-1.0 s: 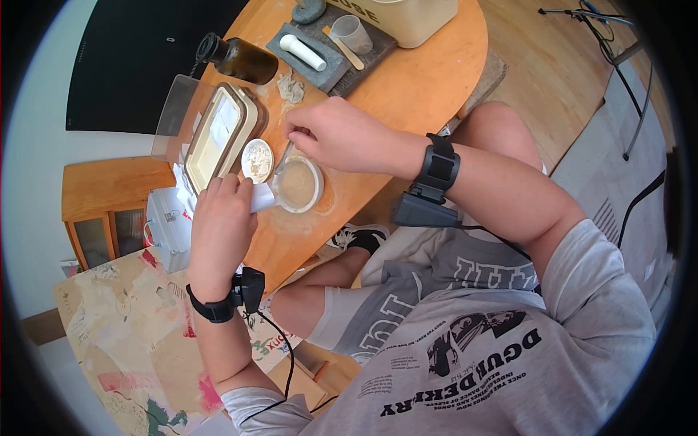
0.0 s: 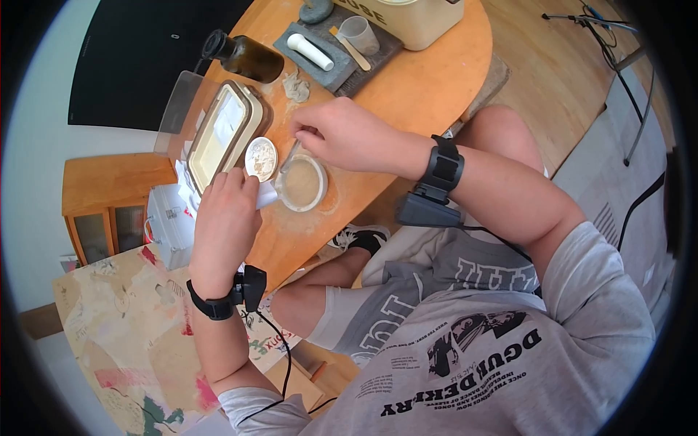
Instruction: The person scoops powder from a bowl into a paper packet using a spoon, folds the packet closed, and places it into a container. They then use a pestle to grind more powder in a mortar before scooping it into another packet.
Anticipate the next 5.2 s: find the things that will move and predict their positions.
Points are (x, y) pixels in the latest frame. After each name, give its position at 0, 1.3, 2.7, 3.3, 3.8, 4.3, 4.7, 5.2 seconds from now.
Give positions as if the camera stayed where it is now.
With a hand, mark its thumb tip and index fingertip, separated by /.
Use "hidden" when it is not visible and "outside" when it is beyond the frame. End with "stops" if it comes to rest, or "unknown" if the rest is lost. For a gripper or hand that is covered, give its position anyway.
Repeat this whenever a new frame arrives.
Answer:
metal spoon: (290, 157) (288, 162) (278, 153) (282, 153) (283, 146) (286, 143) stops
white paper packet: (265, 194) (204, 226) hidden hidden hidden hidden hidden hidden
white paper packet: (229, 116) (229, 116) (225, 124) (191, 150) (260, 199) stops
left hand: (249, 212)/(252, 183) (216, 226)/(188, 230) (236, 135)/(222, 138) (209, 154)/(188, 148) (263, 221)/(244, 195) (260, 225)/(250, 197) (258, 223)/(250, 196) (255, 220)/(250, 193)
right hand: (301, 134)/(301, 134) (299, 141)/(299, 142) (293, 127)/(292, 134) (296, 125)/(295, 133) (296, 116)/(298, 125) stops

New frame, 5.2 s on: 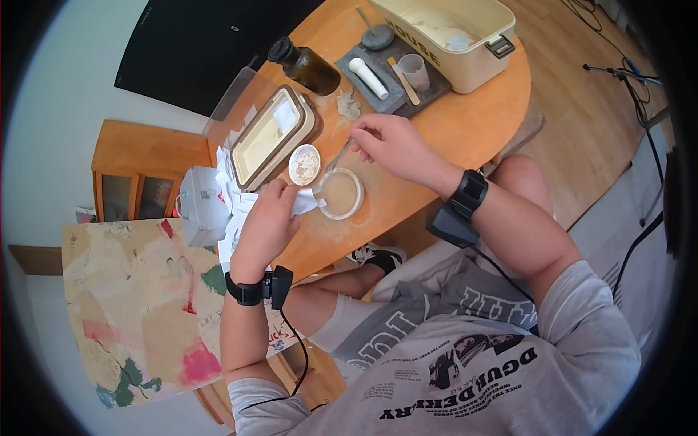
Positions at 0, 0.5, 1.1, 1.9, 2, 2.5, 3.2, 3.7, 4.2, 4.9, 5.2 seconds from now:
white paper packet: (306, 202) (308, 199) (312, 199) (305, 196) (271, 191) (228, 195) hidden hidden hidden hidden hidden
white paper packet: (285, 114) (285, 114) (285, 114) (285, 114) (285, 114) (285, 114) (281, 112) (271, 116) (280, 159) (308, 201) (309, 200)
left hand: (294, 217)/(295, 192) (292, 217)/(295, 192) (291, 217)/(298, 190) (285, 215)/(286, 188) (263, 210)/(255, 184) (240, 201)/(221, 199) (293, 122)/(279, 122) (280, 127)/(266, 119) (280, 176)/(269, 151) (298, 216)/(299, 190) (297, 216)/(298, 192)

